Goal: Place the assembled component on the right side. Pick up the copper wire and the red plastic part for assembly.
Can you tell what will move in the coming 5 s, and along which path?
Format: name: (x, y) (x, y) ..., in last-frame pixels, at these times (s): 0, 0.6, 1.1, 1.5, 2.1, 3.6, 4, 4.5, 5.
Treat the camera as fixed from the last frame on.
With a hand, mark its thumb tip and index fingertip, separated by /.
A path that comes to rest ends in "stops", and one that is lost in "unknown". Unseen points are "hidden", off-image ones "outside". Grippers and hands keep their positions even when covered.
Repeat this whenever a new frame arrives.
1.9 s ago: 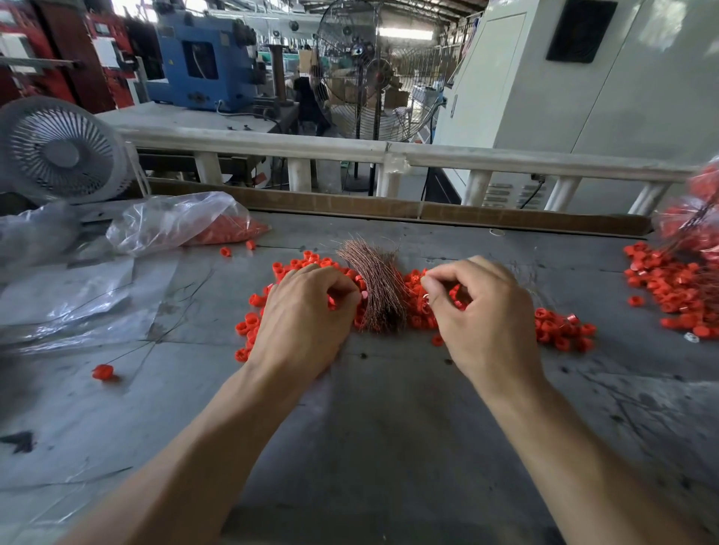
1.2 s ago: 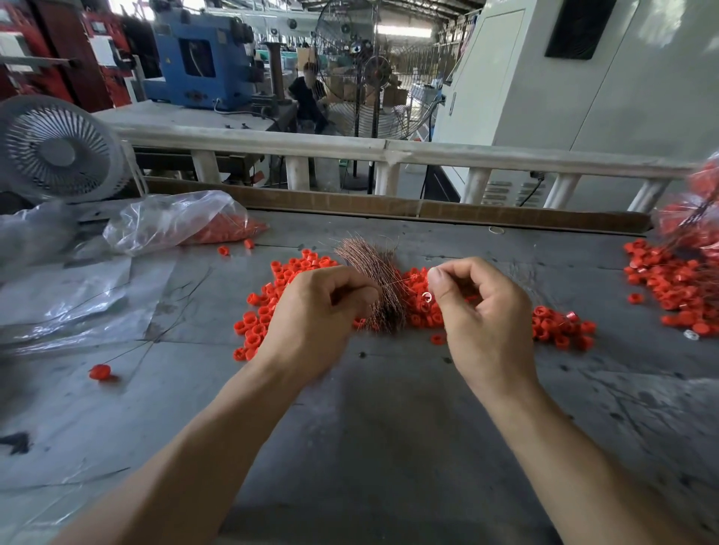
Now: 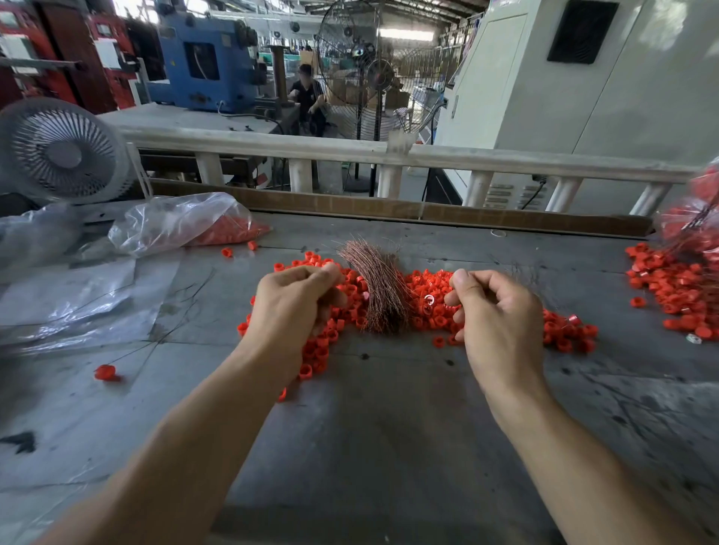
thin copper wire: hidden hidden hidden hidden (393, 308) (424, 289) (404, 299) (400, 300) (395, 303)
left hand: (333, 268)/(340, 286) (263, 272)/(269, 270) (344, 269)/(345, 289) (366, 323)/(359, 323) (381, 295)/(367, 306) (346, 306)/(343, 304) (347, 320)/(337, 314) (371, 298)/(363, 298) (373, 298)/(380, 286)
right hand: (462, 270)/(450, 290) (442, 278)/(432, 295) (412, 305)/(417, 320) (405, 310)/(412, 325) (403, 307)/(405, 315) (433, 288)/(421, 290) (414, 299)/(404, 302) (410, 301)/(400, 306) (404, 305)/(396, 310)

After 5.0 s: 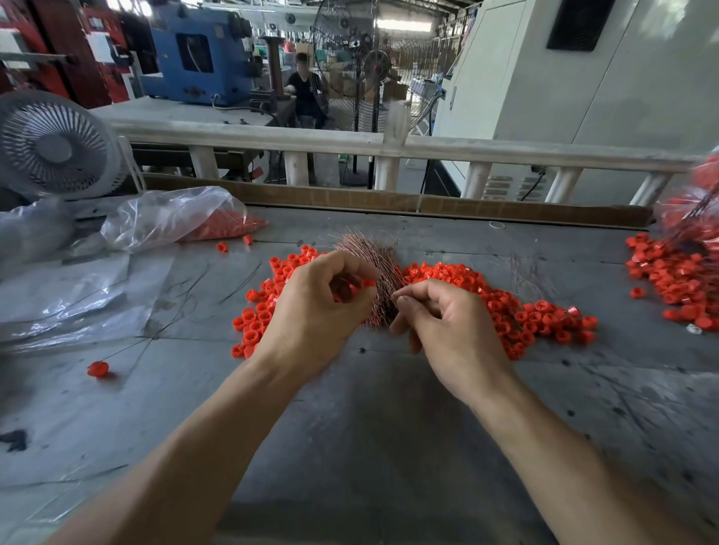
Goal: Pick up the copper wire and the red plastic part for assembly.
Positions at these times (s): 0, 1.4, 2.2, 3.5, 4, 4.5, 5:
red plastic seal body: (366, 282) (370, 283) (371, 283) (386, 283) (386, 284) stops
left hand: (370, 291)/(377, 279) (373, 292)/(382, 275) (370, 290)/(380, 275) (384, 298)/(393, 269) (381, 294)/(396, 272) (375, 293)/(394, 273) (380, 298)/(396, 275)

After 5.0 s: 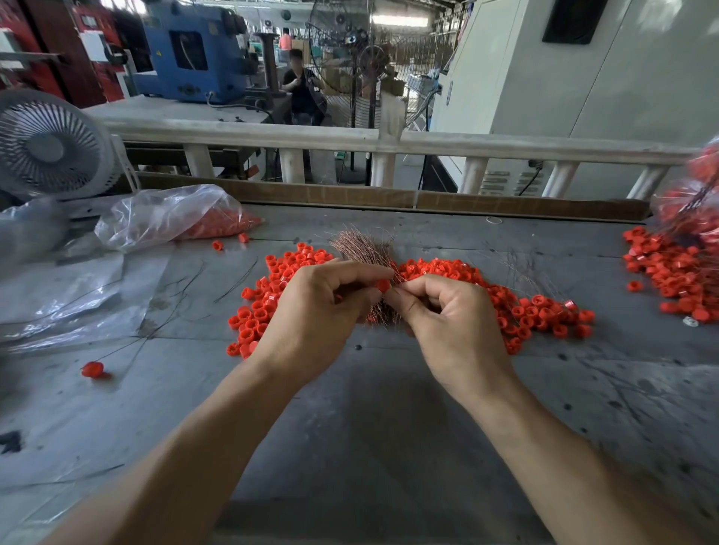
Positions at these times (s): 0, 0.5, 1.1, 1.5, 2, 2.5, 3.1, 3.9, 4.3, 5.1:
thin copper wire: (388, 293) (389, 300) (389, 301) (391, 300) (394, 299) (394, 312) (396, 312) hidden hidden hidden
small red plastic insert: hidden hidden hidden hidden hidden hidden hidden (399, 280) (397, 279) (387, 295)
left hand: (375, 295)/(391, 271) (367, 289)/(387, 271) (368, 292)/(386, 274) (370, 289)/(383, 277) (371, 285)/(385, 276) (368, 281)/(379, 274) (371, 284)/(381, 275) (378, 294)/(390, 284) (378, 294)/(391, 285) (376, 302)/(392, 294)
right hand: (387, 290)/(386, 305) (394, 287)/(388, 297) (394, 288)/(389, 299) (402, 289)/(385, 279) (404, 301)/(387, 269) (448, 282)/(437, 279) (435, 308)/(434, 308) (404, 285)/(401, 281) (399, 286)/(398, 282) (391, 300)/(388, 293)

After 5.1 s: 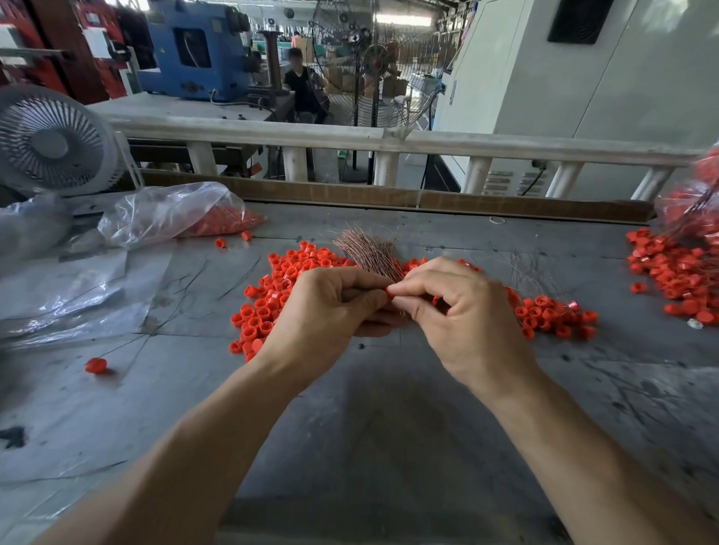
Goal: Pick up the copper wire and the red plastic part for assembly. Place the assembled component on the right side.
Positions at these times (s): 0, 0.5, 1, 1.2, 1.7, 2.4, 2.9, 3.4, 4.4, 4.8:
thin copper wire: hidden hidden hidden hidden hidden (374, 275) (335, 225) (330, 223) (531, 275) hidden
red plastic seal body: (389, 294) (390, 290) (394, 286) (398, 286) (392, 286) (392, 286) (392, 292) (391, 293) (546, 310) hidden
left hand: (380, 300)/(396, 292) (381, 292)/(392, 292) (382, 289)/(395, 291) (387, 287)/(397, 294) (381, 288)/(388, 287) (374, 277)/(387, 283) (380, 277)/(382, 280) (381, 280)/(377, 275) (356, 283)/(365, 286) (348, 281)/(355, 284)
right hand: (395, 299)/(392, 291) (391, 302)/(389, 287) (393, 290)/(397, 285) (396, 288)/(399, 288) (388, 292)/(391, 280) (390, 291)/(387, 277) (393, 299)/(389, 285) (388, 296)/(386, 289) (546, 287)/(552, 291) (491, 276)/(491, 273)

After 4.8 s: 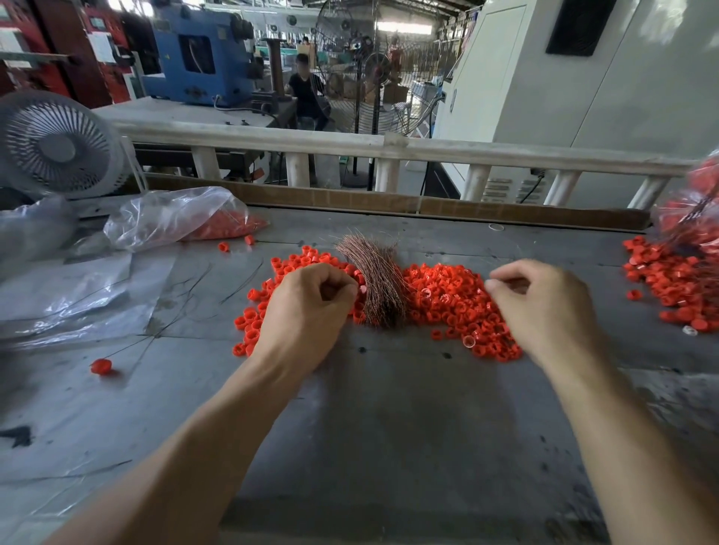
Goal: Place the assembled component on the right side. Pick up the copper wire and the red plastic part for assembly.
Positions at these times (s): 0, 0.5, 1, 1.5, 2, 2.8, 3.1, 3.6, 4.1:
thin copper wire: hidden hidden hidden (397, 288) (484, 248) (435, 273) (426, 282) (403, 286) (400, 291)
red plastic seal body: hidden hidden hidden hidden hidden hidden (357, 291) (374, 291) (378, 285)
left hand: (349, 286)/(357, 289) (394, 334)/(367, 318) (381, 313)/(373, 310) (393, 284)/(386, 286) (328, 308)/(332, 309) (336, 305)/(333, 311) (361, 301)/(361, 284) (373, 306)/(381, 280) (375, 299)/(381, 276)
right hand: (489, 283)/(490, 280) (403, 307)/(407, 315) (400, 308)/(399, 309) (397, 296)/(392, 293) (497, 252)/(482, 246) (447, 280)/(437, 274) (436, 282)/(425, 280) (413, 288)/(399, 283) (407, 292)/(401, 290)

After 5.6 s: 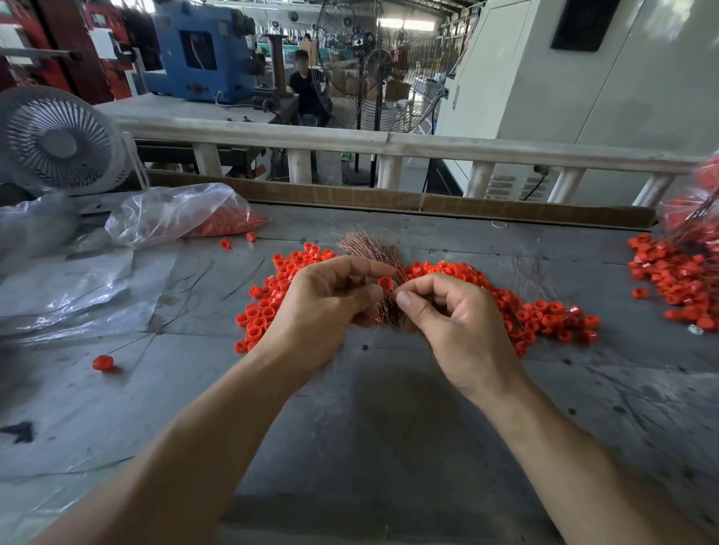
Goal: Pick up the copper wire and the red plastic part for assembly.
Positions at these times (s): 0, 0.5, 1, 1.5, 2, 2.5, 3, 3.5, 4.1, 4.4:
thin copper wire: (397, 293) (396, 297) (396, 300) (398, 304) (401, 306) (403, 302) (408, 304) (407, 310) (408, 317) (408, 318)
left hand: (376, 293)/(390, 274) (380, 296)/(392, 277) (379, 299)/(392, 281) stops
right hand: (401, 294)/(395, 296) (398, 295)/(394, 296) (397, 298)/(394, 307) (402, 297)/(397, 299) (404, 296)/(401, 304) (414, 293)/(398, 285) (417, 306)/(395, 280) (412, 315)/(389, 291) (476, 286)/(472, 291) (461, 303)/(471, 308)

